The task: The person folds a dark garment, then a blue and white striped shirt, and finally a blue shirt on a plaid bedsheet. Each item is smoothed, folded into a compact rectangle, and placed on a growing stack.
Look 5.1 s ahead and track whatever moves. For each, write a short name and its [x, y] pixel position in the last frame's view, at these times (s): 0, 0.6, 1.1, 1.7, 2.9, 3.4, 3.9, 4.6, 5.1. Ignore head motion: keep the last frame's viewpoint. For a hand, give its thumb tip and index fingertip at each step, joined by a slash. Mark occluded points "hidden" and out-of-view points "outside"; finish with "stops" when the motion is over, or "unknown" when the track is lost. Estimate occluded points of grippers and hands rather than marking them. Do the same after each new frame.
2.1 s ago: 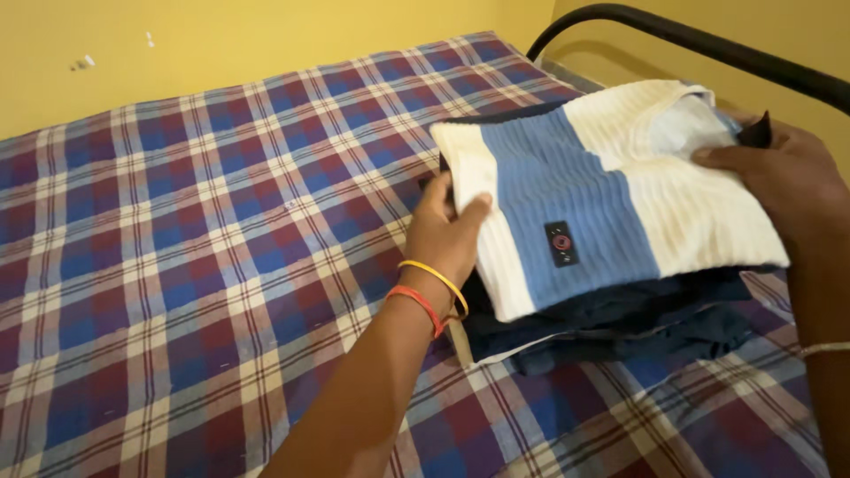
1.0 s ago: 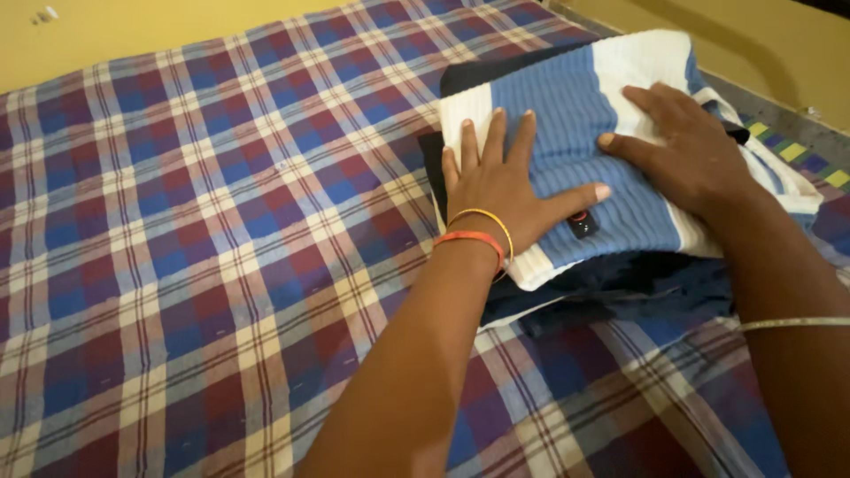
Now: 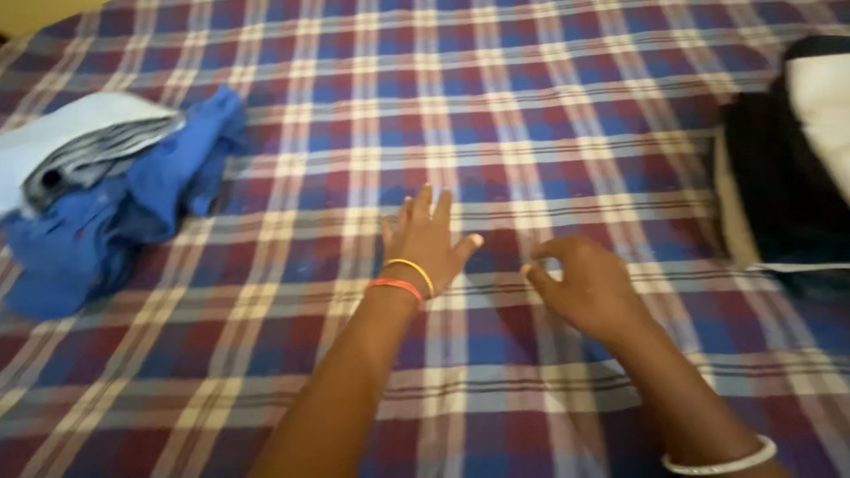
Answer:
blue long-sleeved shirt: [133, 202] [133, 202] [150, 195] [288, 157] [488, 243] [484, 245] [501, 237] [495, 238] [493, 261]
left hand: [479, 238]/[446, 187] [204, 257]/[179, 229] [180, 230]/[158, 222] [283, 98]/[283, 87] [503, 289]/[466, 267] [411, 267]/[414, 256] [374, 254]/[376, 247] [435, 267]/[389, 237] [369, 279]/[357, 257]
right hand: [529, 270]/[540, 252] [273, 305]/[273, 276] [282, 297]/[280, 270] [401, 194]/[368, 203] [665, 241]/[616, 242] [576, 271]/[595, 244] [655, 249]/[643, 252] [631, 254]/[635, 243] [637, 293]/[649, 278]

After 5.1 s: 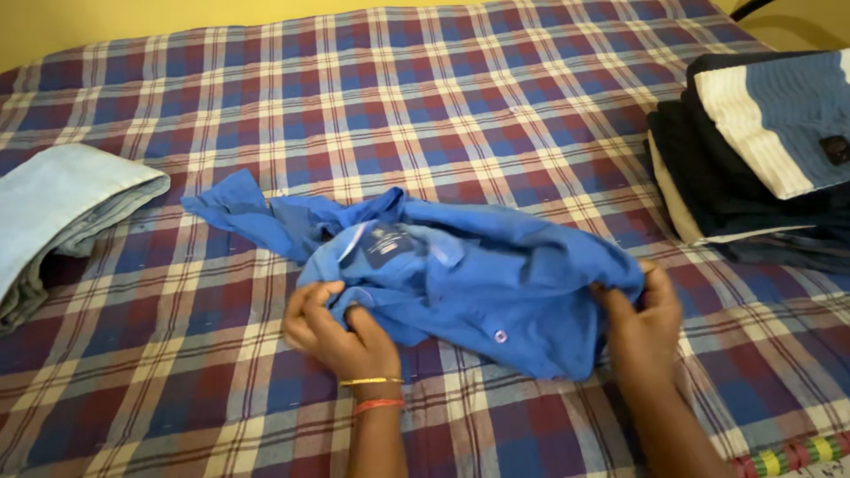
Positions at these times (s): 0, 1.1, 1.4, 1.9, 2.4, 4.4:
blue long-sleeved shirt: [465, 276] [448, 283] [447, 288] [461, 289] [408, 253] [295, 35]
left hand: [350, 307]/[336, 288] [426, 295]/[410, 268] [416, 294]/[402, 279] [455, 291]/[452, 259] [475, 289]/[475, 247] [250, 198]/[220, 184]
right hand: [589, 290]/[598, 276] [482, 285]/[506, 240] [538, 278]/[540, 264] [614, 302]/[610, 290] [489, 254]/[496, 224] [611, 62]/outside

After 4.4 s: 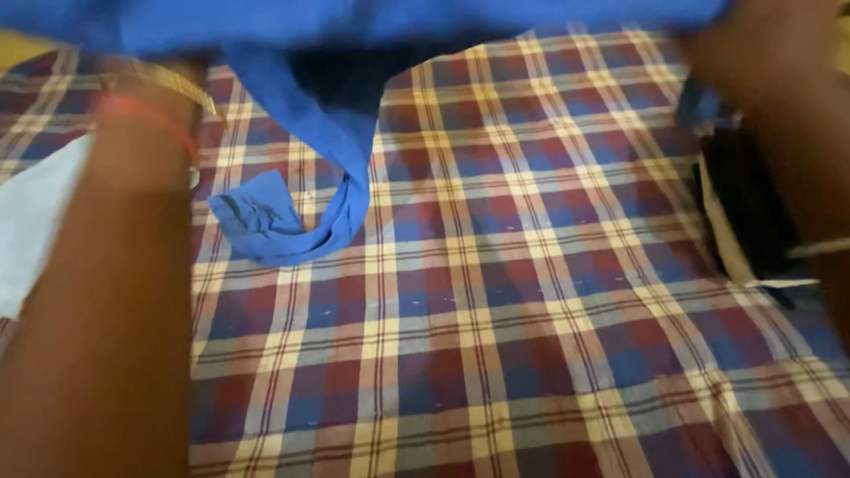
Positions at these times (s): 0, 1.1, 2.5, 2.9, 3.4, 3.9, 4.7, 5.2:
blue long-sleeved shirt: [352, 40] [454, 233] [455, 236] [461, 257] [443, 245] [467, 246] [466, 248] [441, 258]
left hand: [293, 198]/[264, 183] [163, 346]/[155, 331] [281, 280]/[255, 267] [259, 301]/[241, 281] [292, 221]/[287, 195] [359, 251]/[330, 211] [396, 227]/[351, 194] [215, 166]/[197, 165]
right hand: [681, 76]/outside [622, 321]/[615, 305] [593, 363]/[579, 336] [600, 352]/[599, 353] [514, 305]/[519, 288] [515, 303]/[523, 291] [513, 298]/[516, 288] [512, 295]/[519, 284]

